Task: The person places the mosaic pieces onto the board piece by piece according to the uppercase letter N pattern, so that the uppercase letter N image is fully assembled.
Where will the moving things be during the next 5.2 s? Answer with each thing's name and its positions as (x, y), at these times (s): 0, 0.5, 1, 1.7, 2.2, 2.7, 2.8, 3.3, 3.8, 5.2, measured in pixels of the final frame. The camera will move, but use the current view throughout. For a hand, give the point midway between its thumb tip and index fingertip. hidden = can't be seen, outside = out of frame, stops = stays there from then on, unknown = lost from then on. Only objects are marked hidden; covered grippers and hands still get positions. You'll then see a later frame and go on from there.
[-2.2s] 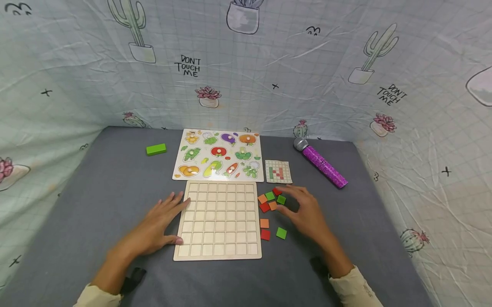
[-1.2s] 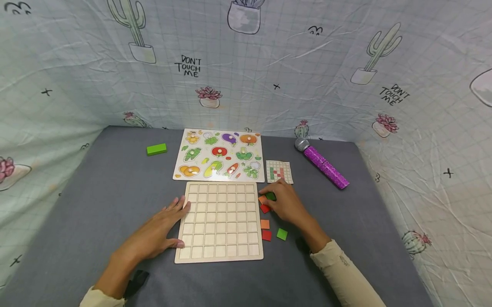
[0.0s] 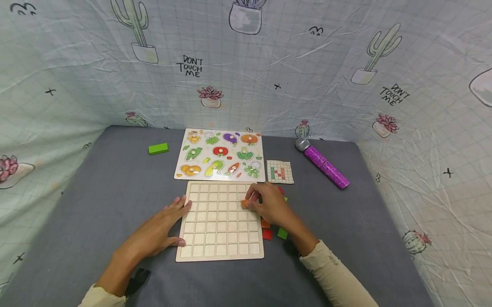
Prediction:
orange square tile: (245, 204) (235, 206) stops
orange square tile: (275, 205) (275, 205) (275, 205) hidden hidden hidden (274, 206) (274, 208) (275, 208) (253, 212)
right hand: (244, 203) (235, 205) (232, 205) (236, 204) (249, 202) (267, 203) (269, 203) (271, 207) (271, 209) (254, 212)

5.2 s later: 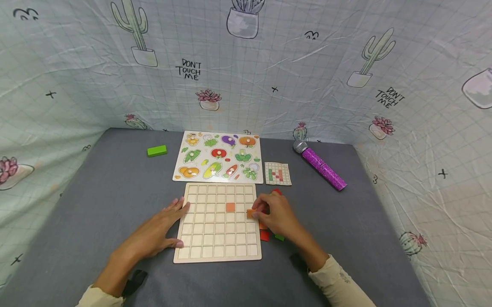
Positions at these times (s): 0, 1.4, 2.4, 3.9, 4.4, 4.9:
orange square tile: (251, 213) (229, 217) stops
orange square tile: (262, 226) hidden hidden (263, 225) (256, 223) (243, 226)
right hand: (251, 213) (231, 217) (246, 213) (260, 227) (256, 223) (243, 225)

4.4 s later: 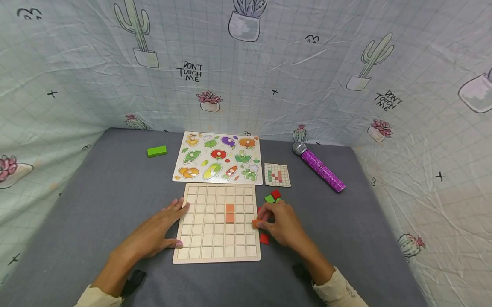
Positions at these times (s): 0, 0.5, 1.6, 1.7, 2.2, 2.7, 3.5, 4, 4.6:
orange square tile: (255, 223) (242, 227) (229, 228) stops
red square tile: (260, 211) hidden hidden hidden hidden hidden (262, 211) (261, 214) (249, 224)
right hand: (255, 223) (243, 226) (230, 228) (231, 229) (238, 224) (256, 222) (257, 212) (260, 215) (250, 223)

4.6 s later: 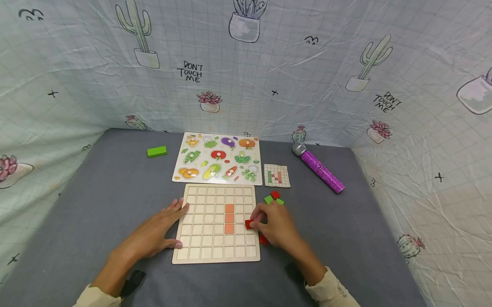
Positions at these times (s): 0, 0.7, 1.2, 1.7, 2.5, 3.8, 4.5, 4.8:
red square tile: (249, 224) (233, 235) (229, 240) stops
red square tile: (263, 240) (263, 240) (263, 240) (263, 240) (263, 240) (259, 235) (235, 232) (229, 231)
right hand: (249, 223) (233, 234) (230, 239) (235, 236) (261, 238) (259, 235) (236, 230) (229, 230)

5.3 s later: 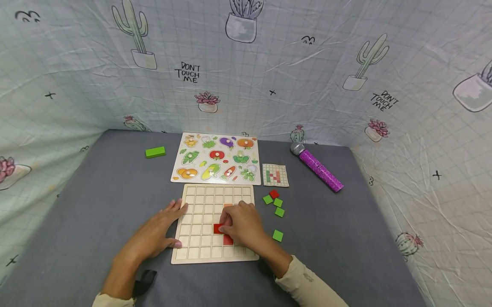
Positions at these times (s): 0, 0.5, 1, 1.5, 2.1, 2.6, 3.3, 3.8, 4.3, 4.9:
red square tile: (274, 194) (274, 194) (274, 194) (274, 194) (274, 194) (274, 195) (276, 195) (261, 199) (242, 206) (221, 215)
right hand: (219, 228) (218, 228) (222, 222) (239, 208) (262, 198) (271, 195) (273, 196) (259, 201) (241, 207) (221, 214)

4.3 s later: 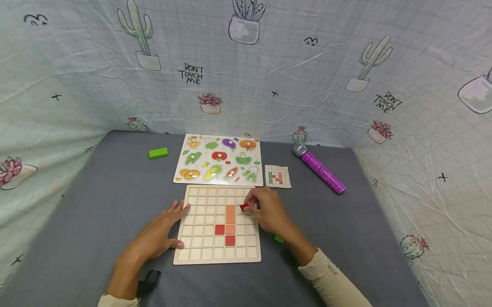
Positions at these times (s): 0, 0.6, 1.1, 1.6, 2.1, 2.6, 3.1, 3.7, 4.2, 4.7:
red square tile: (244, 207) (223, 215) (213, 218) stops
right hand: (243, 208) (223, 215) (213, 218) (210, 218) (211, 218) (220, 212) (244, 204) (265, 203) (267, 203) (263, 205)

